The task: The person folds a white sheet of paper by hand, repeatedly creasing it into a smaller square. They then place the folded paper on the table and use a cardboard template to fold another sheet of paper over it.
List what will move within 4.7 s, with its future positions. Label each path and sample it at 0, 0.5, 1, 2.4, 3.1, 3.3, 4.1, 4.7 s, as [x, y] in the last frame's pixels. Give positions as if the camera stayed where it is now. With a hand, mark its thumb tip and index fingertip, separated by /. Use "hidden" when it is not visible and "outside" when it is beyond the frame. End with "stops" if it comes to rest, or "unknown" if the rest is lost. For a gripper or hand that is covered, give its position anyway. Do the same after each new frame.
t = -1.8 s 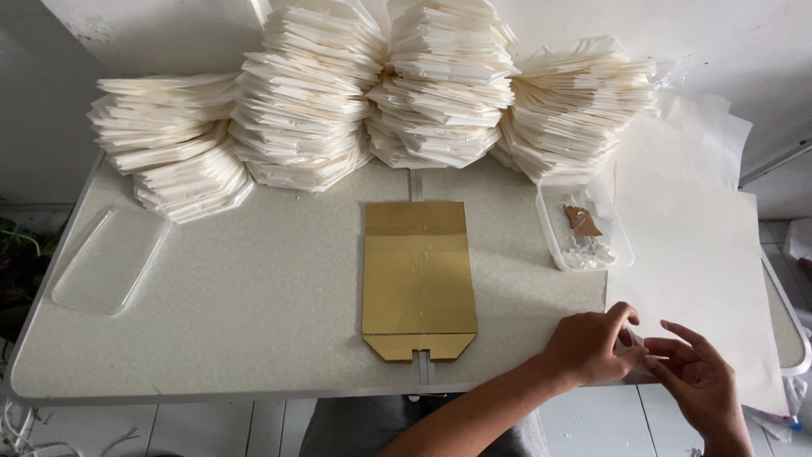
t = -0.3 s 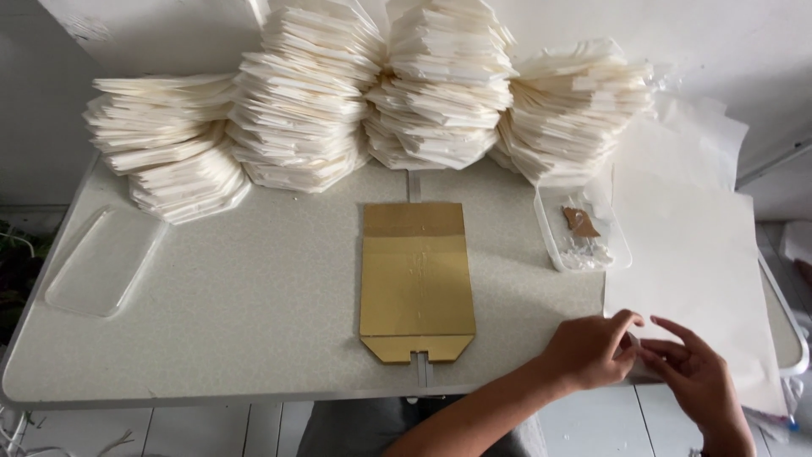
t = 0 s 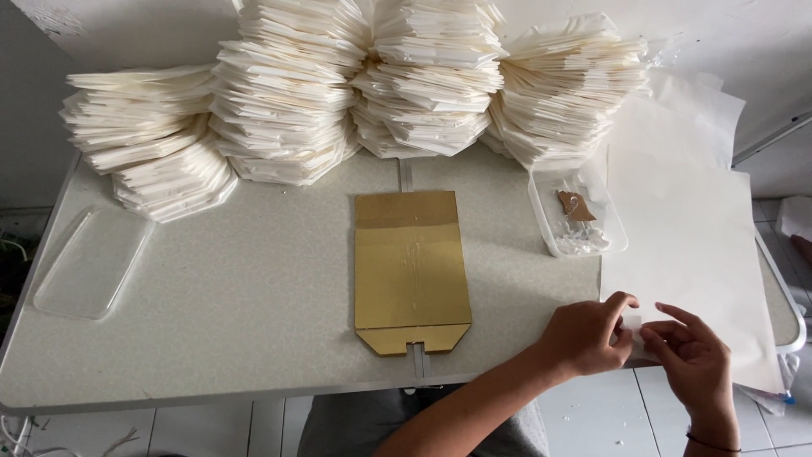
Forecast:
white paper sheet: [683, 272] [687, 265] [693, 265] [236, 328] [293, 318] [347, 314] [347, 286] [347, 286]
gold cardboard template: [410, 272] [410, 272] [410, 272] [414, 274] [525, 295] [558, 300] [409, 282] [416, 265]
left hand: [624, 335]/[633, 306] [618, 337]/[630, 310] [652, 414]/[658, 312] [142, 351]/[126, 317] [205, 331]/[190, 291] [256, 318]/[240, 265] [302, 305]/[250, 252] [361, 333]/[351, 260]
right hand: [647, 337]/[657, 307] [796, 319]/[793, 328] [720, 364]/[761, 363] [432, 363]/[424, 337] [609, 350]/[589, 346] [743, 379]/[654, 377] [453, 355]/[450, 312] [467, 311]/[449, 228]

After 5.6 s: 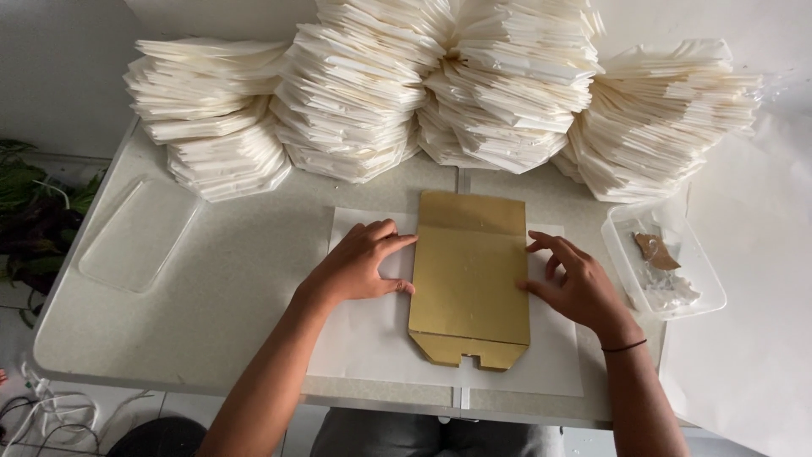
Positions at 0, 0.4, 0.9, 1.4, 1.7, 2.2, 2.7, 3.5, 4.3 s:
gold cardboard template: [469, 278] [471, 274] [471, 274] [470, 262] stops
left hand: [415, 294]/[413, 242] [415, 287]/[411, 236] [415, 329]/[413, 232] [426, 332]/[415, 233] [430, 338]/[412, 239] [427, 329]/[413, 238] [429, 327]/[415, 238] stops
right hand: [526, 286]/[532, 235] [522, 320]/[524, 243] [514, 366]/[506, 257] [505, 352]/[509, 248] [509, 354]/[511, 247] [502, 352]/[512, 242] [506, 346]/[515, 241] stops

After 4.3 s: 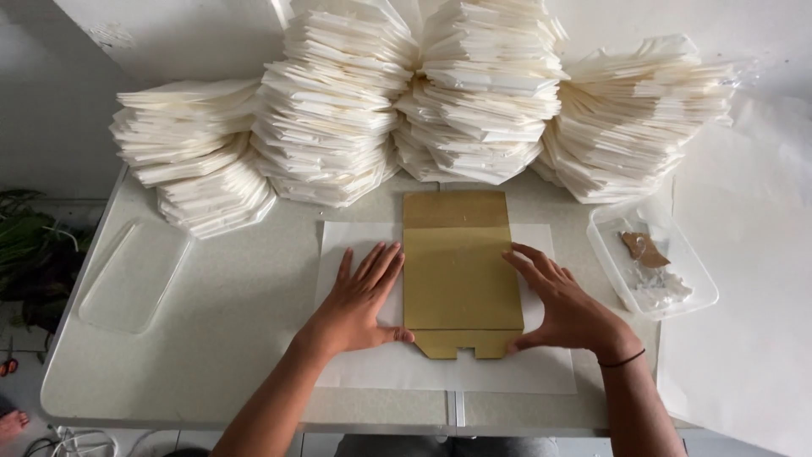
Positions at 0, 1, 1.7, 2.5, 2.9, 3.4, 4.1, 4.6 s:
left hand: [421, 344]/[402, 258] [407, 343]/[397, 258] [404, 343]/[404, 265] [403, 345]/[404, 263] [411, 340]/[396, 260] [418, 351]/[392, 254] [414, 353]/[391, 256] [411, 352]/[388, 255]
right hand: [500, 362]/[503, 250] [496, 356]/[501, 256] [496, 350]/[504, 255] [495, 348]/[503, 255] [503, 337]/[509, 254] [495, 348]/[498, 260] stops

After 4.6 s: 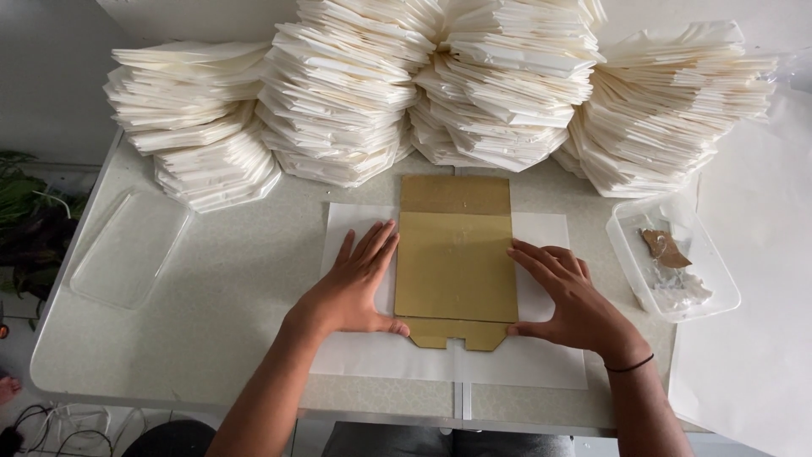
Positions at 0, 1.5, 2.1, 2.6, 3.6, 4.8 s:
left hand: [417, 338]/[396, 238] [421, 332]/[399, 244] [421, 336]/[398, 248] [420, 335]/[399, 248] [423, 334]/[401, 246] [425, 322]/[400, 238]

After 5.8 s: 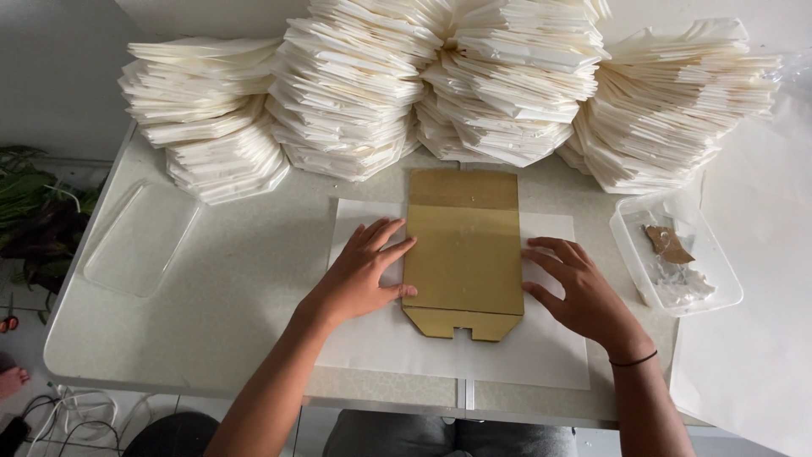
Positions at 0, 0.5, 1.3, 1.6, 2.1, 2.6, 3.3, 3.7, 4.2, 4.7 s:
white paper sheet: [391, 320] [391, 320] [391, 320] [391, 320] [385, 301] [427, 299] [472, 296] [463, 295] [455, 295] [454, 301]
gold cardboard template: [463, 253] [462, 253] [463, 190] stops
left hand: [417, 290]/[415, 241] [418, 292]/[415, 241] [375, 238]/[341, 209] [364, 235]/[332, 207] [366, 235]/[319, 200] [375, 247]/[399, 218] [444, 277]/[441, 232] [447, 288]/[445, 235] [444, 293]/[448, 239] [444, 295]/[448, 241]
right hand: [527, 286]/[519, 253] [524, 287]/[518, 254] [549, 262]/[565, 232] [567, 255]/[580, 230] [567, 258]/[583, 228] [579, 251]/[590, 232] [525, 260]/[531, 208] [495, 258]/[509, 214] [474, 253]/[500, 218] [468, 272]/[472, 225]

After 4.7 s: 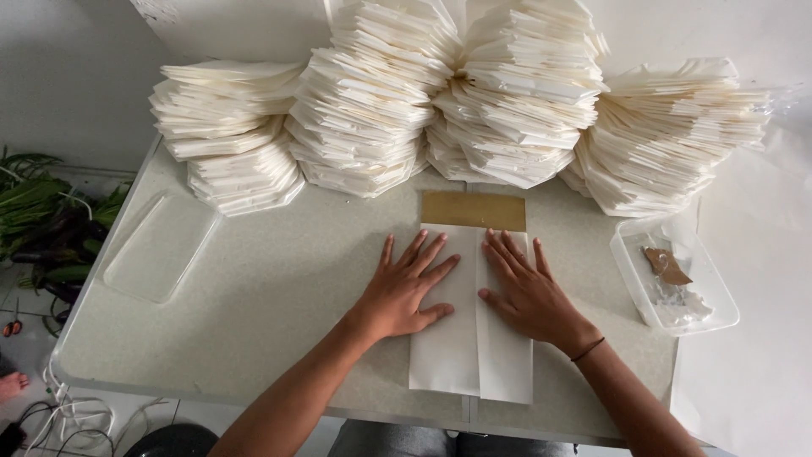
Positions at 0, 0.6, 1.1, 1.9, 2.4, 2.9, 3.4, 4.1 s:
left hand: [454, 310]/[458, 257] [454, 310]/[458, 259] [452, 309]/[459, 259] [462, 326]/[462, 266] [462, 326]/[463, 265] [460, 325]/[463, 265] [460, 328]/[467, 265] [461, 329]/[471, 268]

